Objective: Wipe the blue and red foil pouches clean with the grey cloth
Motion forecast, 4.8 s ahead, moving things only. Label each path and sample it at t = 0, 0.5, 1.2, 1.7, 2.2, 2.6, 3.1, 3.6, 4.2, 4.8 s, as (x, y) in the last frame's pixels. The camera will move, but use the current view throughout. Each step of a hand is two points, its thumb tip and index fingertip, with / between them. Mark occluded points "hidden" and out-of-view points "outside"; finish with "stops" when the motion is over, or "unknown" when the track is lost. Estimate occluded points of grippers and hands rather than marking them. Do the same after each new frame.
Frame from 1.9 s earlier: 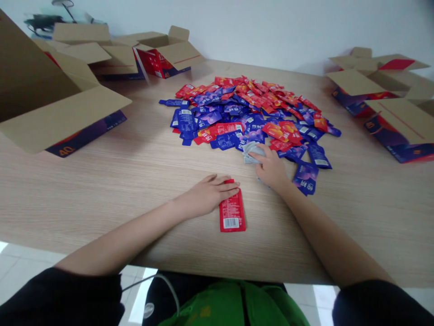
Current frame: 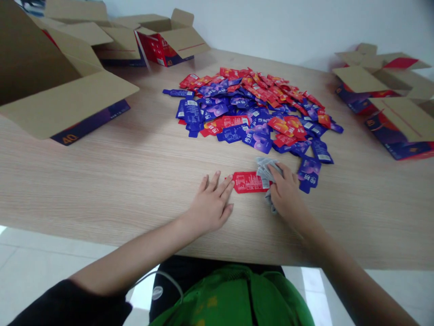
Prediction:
grey cloth: (267, 172) (247, 164) (235, 167) (275, 175) (237, 170) (268, 174) (235, 169) (275, 176) (262, 152) (232, 170)
red foil pouch: (250, 182) (246, 184) (254, 184) (254, 183) (259, 188) (257, 188) (259, 187) (258, 187) (253, 179) (262, 188)
left hand: (232, 205)/(234, 182) (232, 203)/(235, 182) (234, 205)/(234, 183) (235, 205)/(236, 183) (239, 211)/(238, 189) (238, 210)/(240, 187) (238, 210)/(239, 187) (236, 207)/(239, 186) (236, 207)/(238, 184) (237, 211)/(236, 193)
right hand: (272, 181)/(263, 162) (251, 183)/(245, 164) (240, 184)/(232, 165) (281, 184)/(272, 165) (240, 188)/(235, 171) (272, 191)/(266, 173) (247, 184)/(238, 167) (280, 191)/(274, 173) (279, 169)/(263, 149) (237, 190)/(229, 174)

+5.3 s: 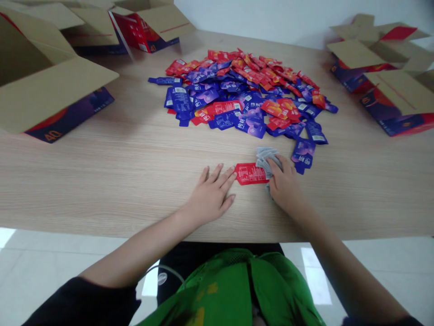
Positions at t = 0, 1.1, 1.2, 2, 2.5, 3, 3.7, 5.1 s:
grey cloth: (267, 161) (240, 163) (250, 163) (258, 168) (282, 166) (275, 182) (252, 170) (265, 167)
right hand: (272, 175)/(263, 158) (251, 179)/(240, 164) (256, 181)/(246, 166) (263, 184)/(250, 171) (288, 178)/(272, 168) (287, 189)/(270, 190) (256, 189)/(246, 172) (274, 181)/(258, 166)

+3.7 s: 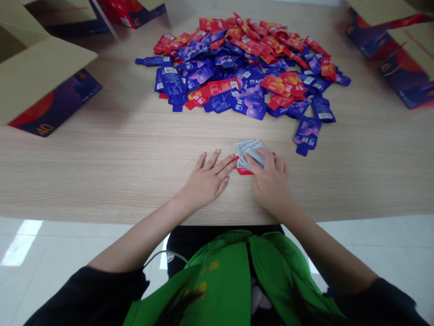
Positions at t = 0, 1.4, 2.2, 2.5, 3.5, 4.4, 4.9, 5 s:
grey cloth: (250, 154) (264, 150) (250, 159) (283, 170) (298, 168) (243, 155) (280, 152) (271, 148)
red foil pouch: (250, 166) (254, 164) (249, 164) (256, 163) (259, 163) (253, 163) stops
left hand: (227, 179)/(235, 166) (227, 179)/(235, 164) (225, 180)/(234, 164) (222, 181)/(236, 163) (241, 169)/(243, 165) (239, 187)/(234, 165) stops
right hand: (254, 174)/(244, 157) (273, 165)/(256, 150) (265, 173)/(245, 162) (291, 178)/(270, 172) (303, 177)/(292, 159) (250, 172)/(236, 159) (283, 160)/(267, 148) (277, 158)/(261, 144)

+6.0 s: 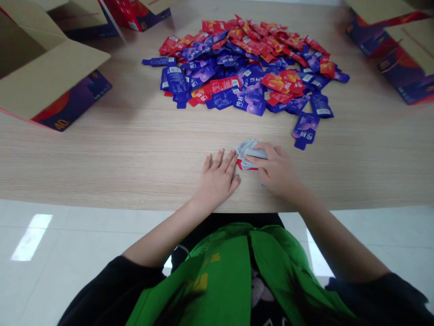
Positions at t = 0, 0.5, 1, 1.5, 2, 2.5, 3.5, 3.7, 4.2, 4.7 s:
grey cloth: (251, 154) (283, 150) (272, 162) (253, 150) (288, 162) (250, 152) (268, 152) (288, 155) (251, 150) (288, 144)
red foil pouch: (250, 164) (258, 160) (253, 160) (251, 162) (257, 155) (257, 157) (254, 157) (259, 157) (257, 159) (261, 157)
right hand: (259, 165)/(244, 158) (291, 159)/(272, 154) (285, 171)/(265, 170) (268, 166)/(248, 156) (296, 170)/(277, 166) (256, 167)/(242, 155) (275, 167)/(261, 155) (292, 166)/(279, 155) (257, 164)/(244, 153) (294, 156)/(278, 145)

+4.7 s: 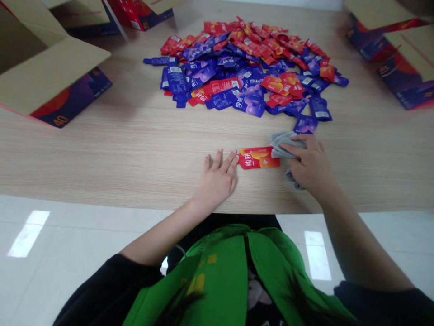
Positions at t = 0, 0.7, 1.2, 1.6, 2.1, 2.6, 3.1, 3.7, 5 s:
grey cloth: (287, 147) (291, 154) (268, 159) (287, 157) (278, 151) (248, 153) (290, 154) (281, 160) (284, 157)
right hand: (292, 158)/(277, 147) (299, 162)/(283, 155) (277, 171)/(259, 167) (295, 167)/(277, 161) (281, 168)/(270, 153) (262, 170)/(249, 154) (293, 167)/(283, 154) (286, 172)/(274, 160) (288, 170)/(276, 158)

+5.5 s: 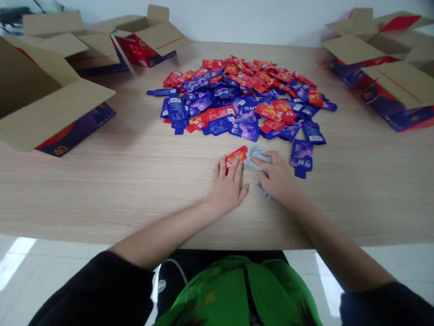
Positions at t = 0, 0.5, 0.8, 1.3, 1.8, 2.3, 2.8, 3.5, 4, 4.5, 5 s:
grey cloth: (257, 159) (236, 115) (254, 123) (278, 131) (270, 146) (273, 145) (243, 161) (245, 162) (225, 165) (273, 164) (248, 163)
red foil pouch: (234, 158) (218, 115) (222, 120) (222, 132) stops
blue foil pouch: (245, 129) (254, 130) (259, 131) (268, 132) (241, 167) (242, 178) (232, 175) (240, 177) (249, 176) (247, 176) (243, 177)
left hand: (246, 186)/(240, 163) (233, 131)/(226, 116) (232, 134)/(232, 120) (263, 150)/(262, 133) (239, 204)/(236, 180) (242, 178)/(257, 172) (229, 169)/(227, 162) (227, 196)/(229, 176) (228, 199)/(229, 183) (228, 198)/(232, 179) (227, 197)/(232, 178)
right hand: (262, 171)/(250, 160) (238, 124)/(233, 117) (259, 132)/(252, 122) (279, 139)/(272, 130) (276, 156)/(264, 145) (278, 153)/(267, 142) (252, 171)/(236, 167) (253, 175)/(240, 164) (232, 184)/(221, 167) (278, 175)/(268, 158) (256, 182)/(247, 164)

